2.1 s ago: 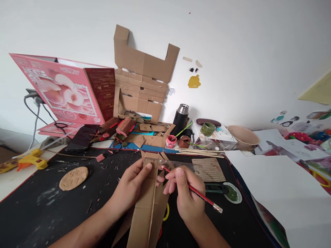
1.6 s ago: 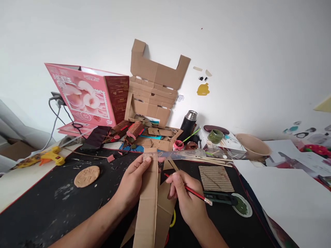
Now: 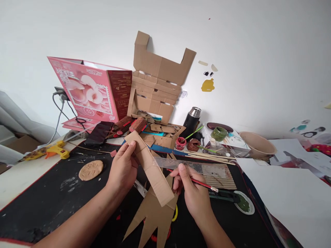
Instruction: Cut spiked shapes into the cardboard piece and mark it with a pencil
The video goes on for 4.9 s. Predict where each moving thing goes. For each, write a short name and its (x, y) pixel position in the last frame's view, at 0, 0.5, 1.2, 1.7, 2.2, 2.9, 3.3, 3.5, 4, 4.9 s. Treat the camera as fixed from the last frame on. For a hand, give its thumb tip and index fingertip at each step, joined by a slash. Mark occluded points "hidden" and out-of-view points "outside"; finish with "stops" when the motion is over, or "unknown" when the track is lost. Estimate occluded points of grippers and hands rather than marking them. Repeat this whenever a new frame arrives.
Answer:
rectangular cardboard strip: (149, 167) (145, 162) (160, 152) (152, 144) (155, 142) (162, 135) (161, 134) stops
clear plastic ruler: (190, 167) (180, 170) (185, 167) stops
red pencil: (194, 180) (187, 182) (194, 180) (192, 178) (193, 177) (198, 178) (197, 178) (196, 178) stops
left hand: (138, 140)/(136, 139) (131, 138)/(131, 136) (156, 151)/(158, 150) (158, 151)/(160, 155) (158, 155)/(166, 152) (166, 164)/(170, 154) (166, 163)/(171, 157) (165, 165)/(171, 158) (165, 163)/(170, 156) (164, 162)/(170, 156)
right hand: (180, 163)/(170, 177) (172, 167)/(165, 183) (178, 163)/(171, 176) (177, 165)/(168, 173) (181, 163)/(169, 173) (183, 163)/(173, 173) (182, 165)/(172, 174) stops

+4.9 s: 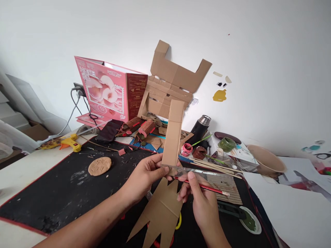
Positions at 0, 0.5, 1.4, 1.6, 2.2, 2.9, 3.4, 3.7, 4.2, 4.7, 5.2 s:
rectangular cardboard strip: (173, 137) (172, 138) (171, 136) (170, 136) (170, 136) (169, 137) (169, 137) (167, 135) (165, 134) (163, 132) (169, 137)
clear plastic ruler: (197, 176) (197, 176) (196, 175) (196, 175) (196, 175) (196, 174) (196, 174) (195, 172) (192, 169) (191, 166) (192, 173)
red pencil: (203, 186) (203, 186) (203, 187) (203, 187) (202, 186) (201, 187) (200, 187) (199, 187) (196, 189) (195, 191) (205, 196)
left hand: (175, 167)/(180, 162) (175, 168)/(179, 162) (175, 168)/(179, 161) (176, 168)/(179, 160) (176, 168)/(179, 162) (175, 166)/(177, 161) (175, 166)/(177, 160) (173, 163)/(176, 158) (172, 162)/(174, 155) (169, 160)/(171, 153) (174, 166)/(175, 158)
right hand: (190, 171)/(178, 180) (189, 172)/(178, 180) (190, 172)/(178, 180) (189, 172)/(177, 180) (189, 173)/(178, 180) (189, 172)/(177, 179) (188, 172)/(176, 180) (187, 172)/(175, 181) (184, 174)/(173, 183) (182, 176)/(171, 187) (190, 179)/(178, 191)

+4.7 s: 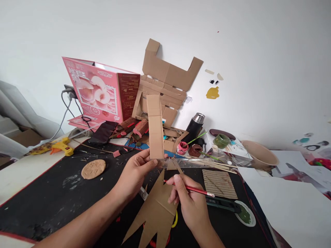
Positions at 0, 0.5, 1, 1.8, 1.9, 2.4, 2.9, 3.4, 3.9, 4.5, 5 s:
rectangular cardboard strip: (156, 131) (162, 136) (167, 138) (171, 141) stops
clear plastic ruler: (185, 163) (186, 170) (188, 176) (190, 180) stops
red pencil: (189, 188) (199, 193) (203, 193) (201, 195) (200, 195) (200, 195) stops
left hand: (163, 159)/(165, 152) (168, 164)/(170, 157) (172, 169)/(173, 163) (174, 174)/(175, 169) stops
right hand: (176, 174)/(166, 186) (184, 177)/(173, 190) (190, 174)/(176, 183) (187, 176)/(174, 183) (186, 176)/(174, 183) (185, 176)/(174, 183) stops

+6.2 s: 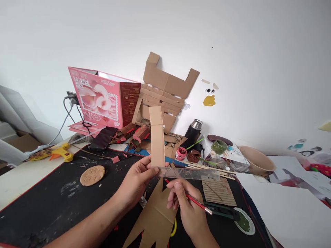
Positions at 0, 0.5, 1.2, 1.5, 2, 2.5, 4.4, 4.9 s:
rectangular cardboard strip: (157, 141) (162, 144) (139, 132) (148, 137) (139, 145) (146, 154) (158, 156) (158, 157)
clear plastic ruler: (187, 174) (189, 178) (183, 181) (181, 182) (190, 177) (192, 177) (202, 175) (201, 175)
red pencil: (189, 196) (195, 194) (190, 199) (187, 200) (196, 193) (198, 192) (212, 189) (211, 189)
spiked cardboard cutout: (158, 214) (158, 214) (158, 214) (158, 214) (158, 214) (158, 214) hidden (161, 170)
left hand: (164, 167)/(164, 160) (168, 172)/(169, 163) (147, 151)/(148, 150) (148, 150)/(149, 155) (156, 159)/(154, 156) (163, 168)/(161, 173) unknown
right hand: (176, 181)/(166, 189) (182, 175)/(172, 185) (175, 180)/(166, 195) (172, 183)/(167, 204) (184, 174)/(175, 183) (187, 173)/(176, 180) (197, 169)/(193, 186) (197, 169)/(192, 186)

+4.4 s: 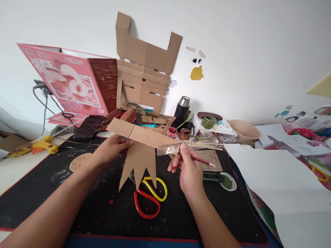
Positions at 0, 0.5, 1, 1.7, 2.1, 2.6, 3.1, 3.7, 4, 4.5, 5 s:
rectangular cardboard strip: (143, 136) (143, 137) (141, 137) (143, 138) (142, 139) (139, 135) (129, 128) (146, 160) (156, 185) (152, 193) (155, 191)
clear plastic ruler: (186, 147) (185, 148) (183, 148) (182, 148) (183, 149) (183, 148) (183, 148) (181, 166) (188, 197) (177, 203) (154, 196)
red pencil: (195, 158) (195, 159) (193, 159) (193, 159) (193, 159) (192, 159) (191, 160) (193, 184) (204, 220) (188, 230) (222, 226)
scissors with red and yellow handles: (144, 189) (144, 189) (144, 188) (147, 181) (139, 156) (138, 152) stops
right hand: (181, 142)/(179, 158) (180, 142)/(178, 159) (178, 144)/(177, 160) (177, 144)/(176, 160) (177, 144)/(175, 161) (178, 144)/(175, 161) (179, 144)/(172, 157) (175, 162)/(170, 184) (182, 194)/(175, 213) (169, 206)/(159, 222) (210, 199)/(195, 208)

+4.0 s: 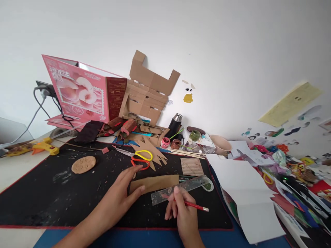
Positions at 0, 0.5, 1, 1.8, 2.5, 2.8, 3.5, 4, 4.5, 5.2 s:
rectangular cardboard strip: (154, 184) (152, 190) (153, 190) (145, 197) (144, 197) stops
clear plastic ruler: (179, 189) (171, 196) (152, 193) (147, 198) (146, 192) (145, 196) stops
red pencil: (190, 204) (178, 215) (201, 209) (163, 210) (163, 210) (159, 210) (163, 206) (172, 209) stops
left hand: (143, 184)/(145, 167) (151, 219)/(163, 201) (141, 194)/(146, 189) (135, 201)/(144, 193) (121, 212)/(129, 201) (114, 215)/(134, 200) (119, 212)/(129, 201) (120, 212)/(131, 199) (120, 219)/(135, 203) (123, 210)/(132, 198)
right hand: (176, 186)/(169, 204) (166, 197)/(156, 213) (194, 191)/(184, 200) (148, 219)/(152, 196) (155, 204)/(150, 197) (154, 203)/(144, 197) (156, 202)/(150, 195) (168, 202)/(160, 197) stops

